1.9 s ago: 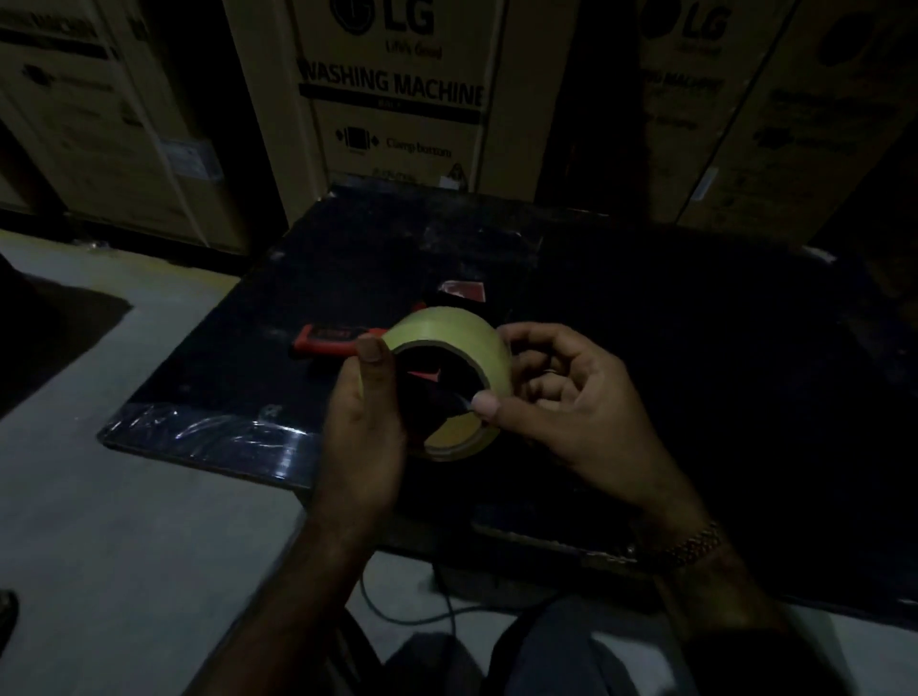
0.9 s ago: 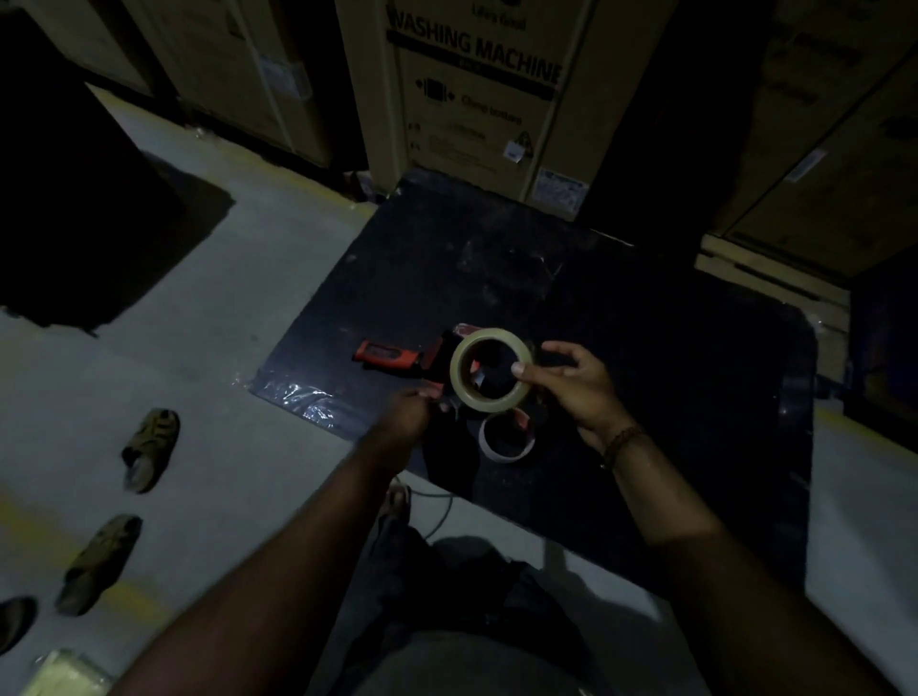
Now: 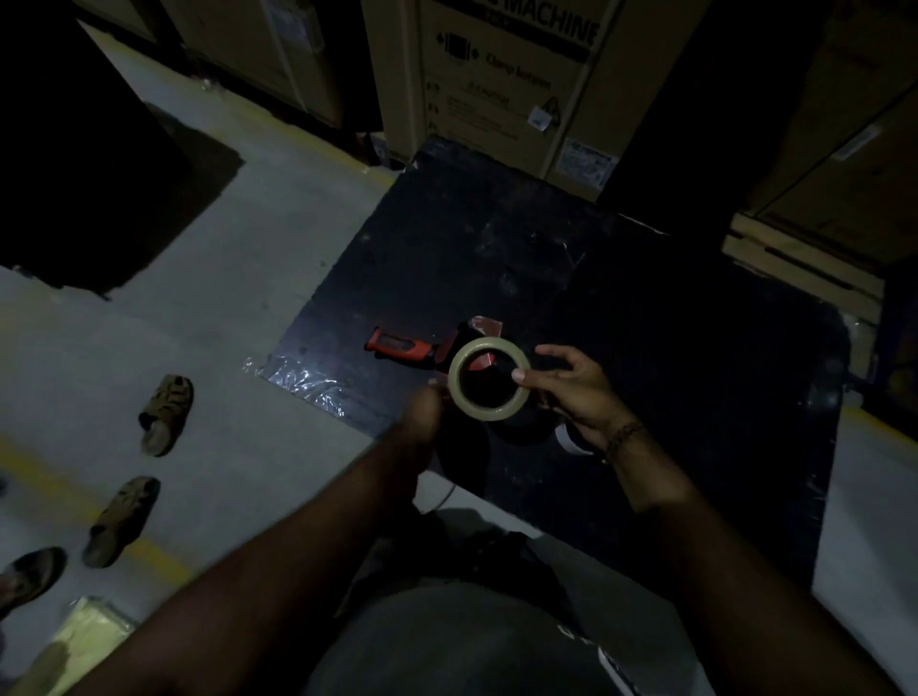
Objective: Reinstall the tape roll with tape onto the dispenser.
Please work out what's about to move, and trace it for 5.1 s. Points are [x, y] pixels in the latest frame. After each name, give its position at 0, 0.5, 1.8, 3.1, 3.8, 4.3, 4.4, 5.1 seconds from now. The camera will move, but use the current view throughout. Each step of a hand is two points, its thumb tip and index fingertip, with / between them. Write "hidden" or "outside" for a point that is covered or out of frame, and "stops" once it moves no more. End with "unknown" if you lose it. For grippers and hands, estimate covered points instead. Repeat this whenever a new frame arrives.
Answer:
clear yellowish tape roll: [489, 379] [490, 375] [481, 383] [482, 385] [481, 386] [505, 401] [503, 406] [535, 440]
red and black tape dispenser: [445, 350] [445, 350] [445, 350] [451, 352] [453, 355] [467, 357] [469, 358] [502, 384]
left hand: [452, 392]/[467, 405] [466, 361]/[472, 382] [457, 386]/[455, 390] [424, 360]/[424, 346] [422, 356]/[420, 347] [441, 347]/[438, 362] [468, 321]/[450, 363] [514, 343]/[489, 378]
right hand: [513, 379]/[533, 353] [514, 371]/[524, 360] [498, 386]/[527, 370] [489, 357]/[534, 342] [490, 342]/[509, 344] [515, 314]/[506, 336] [517, 317]/[514, 333] [555, 340]/[555, 352]

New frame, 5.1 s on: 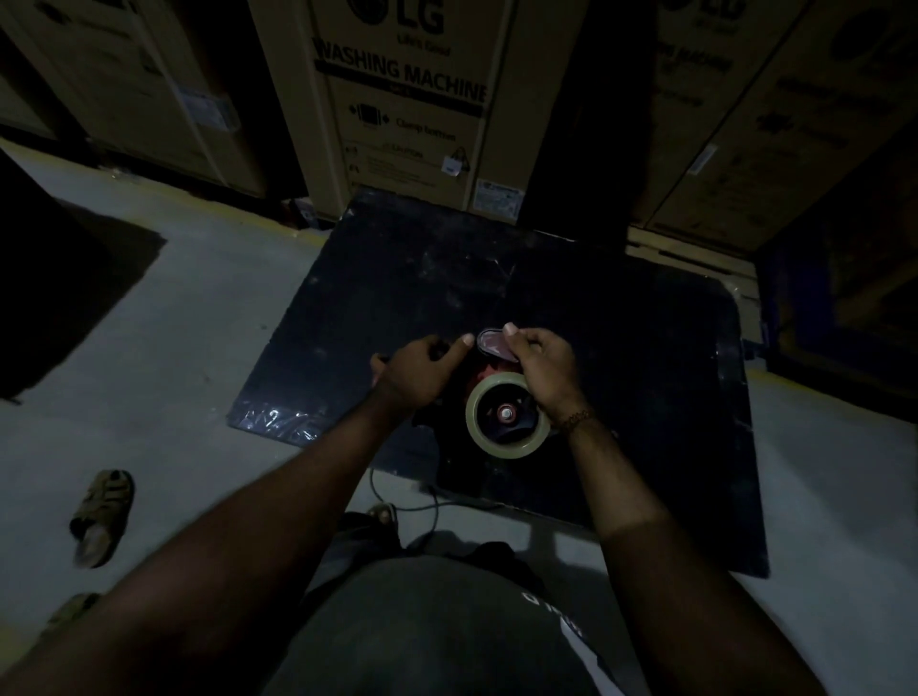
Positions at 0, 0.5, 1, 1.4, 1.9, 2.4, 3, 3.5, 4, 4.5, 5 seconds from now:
clear yellowish tape roll: [508, 415] [515, 418] [541, 397] [529, 375] [512, 373] [503, 368] [496, 391] [490, 410] [498, 414] [515, 411] [514, 413]
red and black tape dispenser: [469, 373] [474, 376] [490, 366] [478, 350] [464, 349] [465, 348] [463, 359] [460, 370] [460, 380] [473, 378] [477, 375]
left hand: [473, 330]/[457, 370] [464, 351]/[465, 349] [476, 400]/[467, 325] [468, 387]/[453, 312] [457, 382]/[438, 310] [443, 385]/[437, 314] [449, 392]/[435, 320] [453, 399]/[439, 329] [454, 404]/[440, 330] [457, 403]/[449, 331] [454, 400]/[454, 331]
right hand: [507, 323]/[508, 338] [518, 321]/[513, 344] [536, 298]/[531, 320] [557, 333]/[553, 338] [533, 336]/[529, 337] [490, 335]/[512, 334] [490, 343]/[492, 343] [476, 336]/[481, 343] [478, 317]/[478, 329] [508, 290]/[507, 299] [519, 291]/[517, 302]

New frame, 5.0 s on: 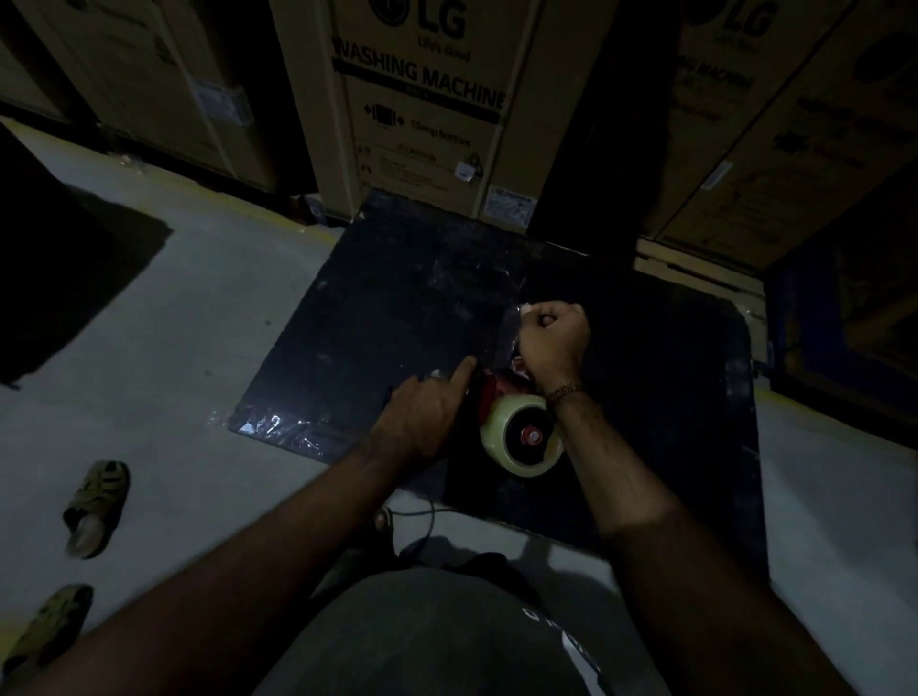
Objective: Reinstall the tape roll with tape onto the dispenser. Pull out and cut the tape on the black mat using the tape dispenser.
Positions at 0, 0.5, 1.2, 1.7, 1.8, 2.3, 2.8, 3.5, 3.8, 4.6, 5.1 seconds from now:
clear yellowish tape roll: [522, 435] [495, 476] [495, 460] [499, 471] [493, 474] [484, 456] [477, 413] [545, 387] [567, 412] [569, 404] [535, 457]
red and black tape dispenser: [486, 395] [469, 431] [467, 419] [471, 430] [468, 433] [451, 419] [433, 383] [478, 416] [492, 442] [508, 439] [494, 495]
left hand: [462, 418]/[465, 348] [434, 457]/[454, 399] [443, 450]/[467, 394] [433, 456]/[476, 391] [435, 458]/[475, 393] [435, 453]/[458, 383] [413, 417]/[429, 347] [481, 446]/[474, 395] [491, 477]/[484, 416] [509, 336]/[515, 391] [526, 415]/[517, 429]
right hand: [532, 310]/[530, 322] [562, 306]/[556, 312] [592, 364]/[581, 363] [592, 378]/[585, 372] [590, 384]/[585, 376] [594, 412]/[573, 403] [537, 412]/[527, 415] [492, 421]/[477, 420] [504, 437]/[494, 432] [520, 451]/[503, 450] [501, 501]/[496, 501]

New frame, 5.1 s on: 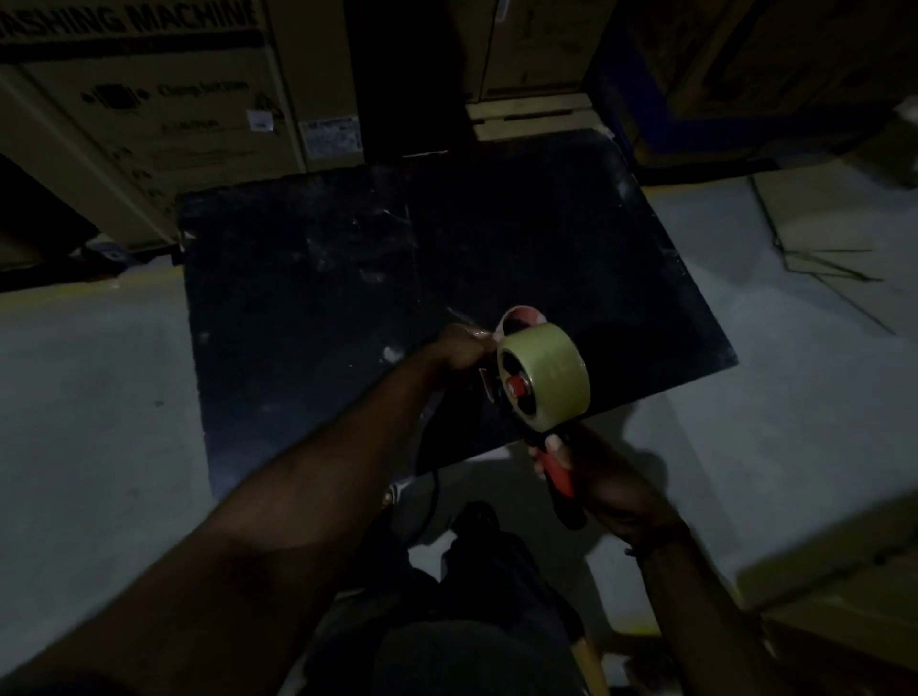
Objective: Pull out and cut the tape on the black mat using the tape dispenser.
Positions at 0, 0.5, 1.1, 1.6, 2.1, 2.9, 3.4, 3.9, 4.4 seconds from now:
clear yellowish tape roll: [544, 376] [558, 438] [565, 451] [551, 453] [547, 465] [583, 465] [608, 407] [557, 347] [467, 314]
red and black tape dispenser: [531, 431] [548, 485] [550, 496] [547, 499] [544, 507] [575, 516] [595, 462] [552, 394] [470, 358]
left hand: [502, 341]/[500, 358] [512, 376]/[500, 383] [520, 398]/[487, 367] [518, 398]/[482, 360] [518, 399]/[483, 360] [506, 384]/[477, 356] [469, 372]/[453, 371] [417, 365]/[407, 374] [359, 349]/[355, 360]
right hand: [549, 435]/[528, 431] [559, 488]/[544, 481] [563, 515]/[547, 523] [560, 507]/[548, 508] [558, 517]/[553, 531] [589, 521]/[578, 541] [595, 482]/[597, 506] [558, 404]/[574, 439] [475, 360]/[495, 397]

